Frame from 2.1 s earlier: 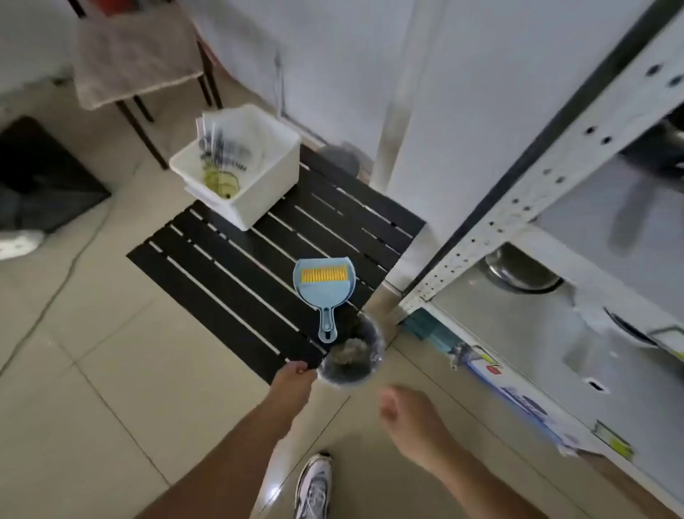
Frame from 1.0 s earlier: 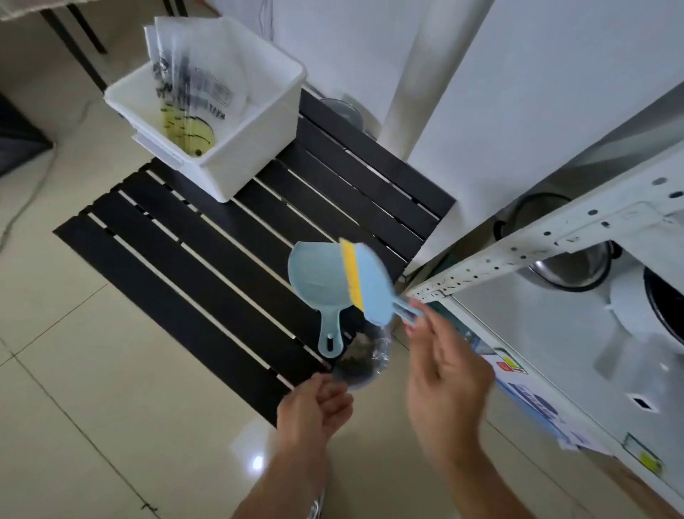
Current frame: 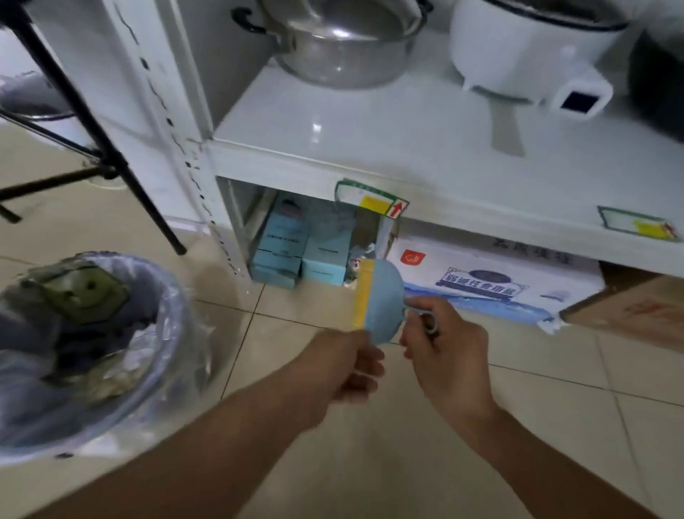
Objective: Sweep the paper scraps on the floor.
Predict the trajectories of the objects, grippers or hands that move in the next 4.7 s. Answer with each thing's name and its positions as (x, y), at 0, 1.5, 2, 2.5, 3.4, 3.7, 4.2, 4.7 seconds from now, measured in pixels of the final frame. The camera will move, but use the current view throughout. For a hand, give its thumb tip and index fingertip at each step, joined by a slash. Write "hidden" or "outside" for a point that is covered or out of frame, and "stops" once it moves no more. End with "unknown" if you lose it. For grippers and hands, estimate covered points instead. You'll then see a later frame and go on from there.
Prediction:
small blue broom with yellow bristles: (382, 301) hidden hidden hidden (650, 368) (623, 309) (625, 303) (637, 328)
bunch of white and red paper scraps: (358, 268) hidden hidden hidden (325, 353) stops

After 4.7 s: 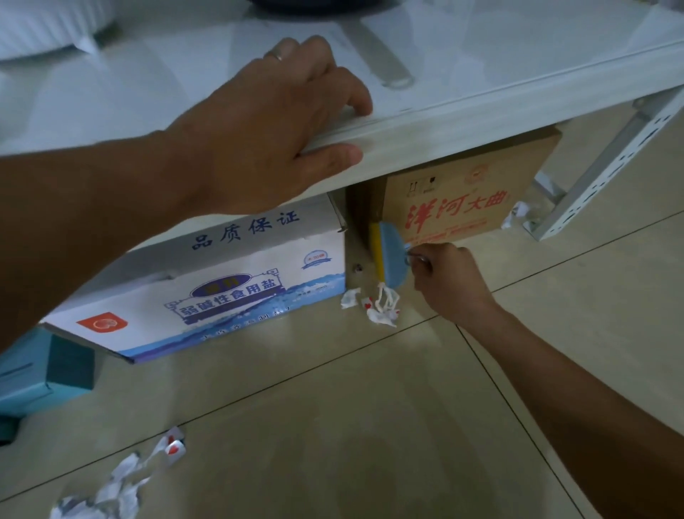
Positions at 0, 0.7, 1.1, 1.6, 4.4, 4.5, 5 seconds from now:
small blue broom with yellow bristles: (390, 254) (362, 253) (388, 275) (361, 317) (538, 240) (516, 245) (474, 270)
left hand: (362, 144)/(366, 95) (360, 144)/(366, 94) (359, 146)/(365, 93) (353, 156)/(360, 105) (575, 103)/(579, 61) (579, 100)/(577, 57) (595, 96)/(602, 44)
right hand: (418, 258)/(412, 268) (382, 248)/(374, 252) (430, 289)/(421, 290) (392, 335)/(383, 325) (555, 267)/(548, 259) (530, 269)/(524, 268) (509, 291)/(491, 285)

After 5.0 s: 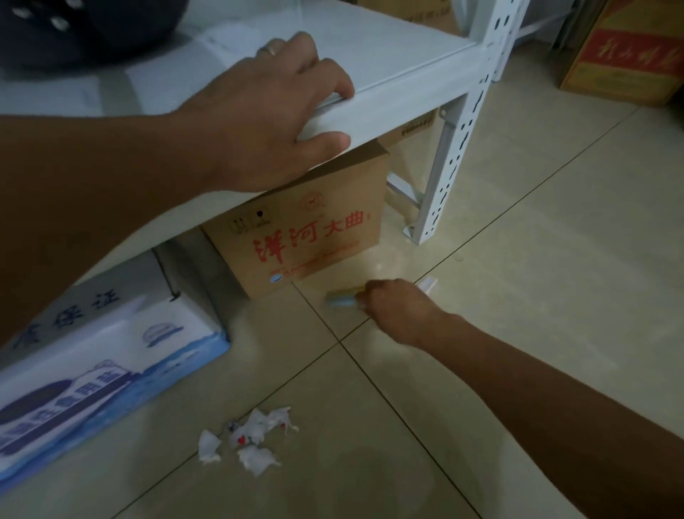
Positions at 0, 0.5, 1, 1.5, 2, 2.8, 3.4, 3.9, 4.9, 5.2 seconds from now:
small blue broom with yellow bristles: (344, 299) (390, 305) (253, 400) outside (169, 501) outside outside outside outside hidden
bunch of white and red paper scraps: (248, 439) (248, 439) (243, 456) outside outside outside outside outside outside outside
left hand: (348, 129)/(347, 75) (259, 328)/(285, 284) outside outside outside outside outside outside outside outside
right hand: (380, 312)/(363, 309) (423, 318)/(420, 322) (289, 392)/(299, 401) (182, 505)/(188, 492) (214, 474)/(233, 486) outside outside outside outside outside

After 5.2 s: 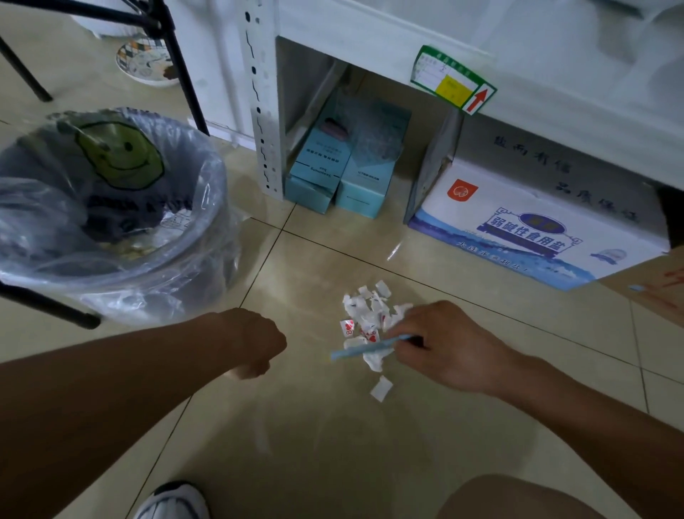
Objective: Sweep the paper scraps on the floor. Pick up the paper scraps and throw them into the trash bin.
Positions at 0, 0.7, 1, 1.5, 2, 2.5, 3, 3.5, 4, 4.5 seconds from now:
small blue broom with yellow bristles: (363, 348) (447, 338) (494, 340) (487, 343) stops
bunch of white and red paper scraps: (370, 324) (377, 324) (377, 324) (376, 325) (378, 322) (377, 258) (130, 184) (139, 203) (147, 221) (147, 221)
few small paper scraps: hidden hidden hidden hidden hidden (375, 314) (375, 314) (375, 314) (381, 336) (384, 324)
left hand: (270, 359)/(275, 345) (291, 357)/(295, 342) (316, 350)/(323, 331) (349, 342)/(376, 279) (374, 321)/(378, 320) (364, 256)/(356, 257) (104, 193)/(114, 156) (238, 214)/(248, 201) (330, 326)/(341, 316) (369, 338)/(373, 302)
right hand: (400, 342)/(398, 346) (491, 345)/(472, 341) (502, 385)/(503, 370) (377, 361)/(412, 299) (381, 321)/(380, 313) (370, 268)/(371, 253) (141, 193)/(145, 156) (365, 223)/(354, 217) (382, 357)/(365, 310) (411, 336)/(419, 308)

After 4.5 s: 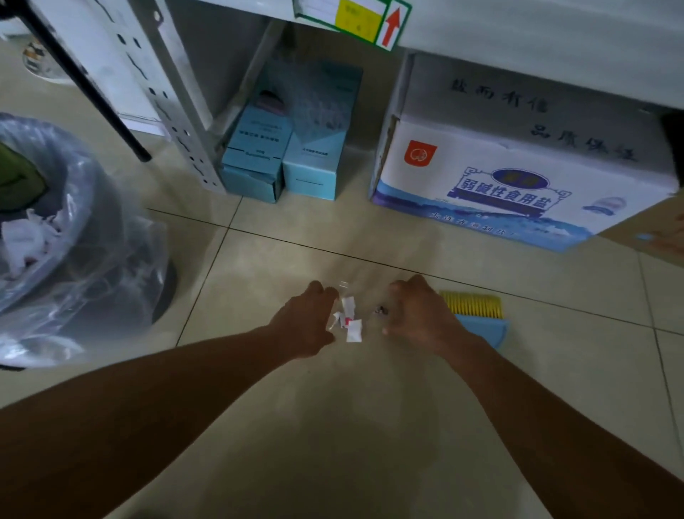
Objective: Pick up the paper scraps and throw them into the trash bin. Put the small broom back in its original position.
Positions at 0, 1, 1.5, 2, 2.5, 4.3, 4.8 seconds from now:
few small paper scraps: (348, 320) (348, 299) (41, 132) outside hidden hidden hidden
left hand: (333, 338)/(336, 296) (348, 302)/(349, 297) (76, 155)/(60, 144) outside outside/(3, 178) unknown
right hand: (382, 329)/(390, 296) (340, 300)/(352, 302) (81, 166)/(90, 153) outside (119, 200)/(100, 182) unknown

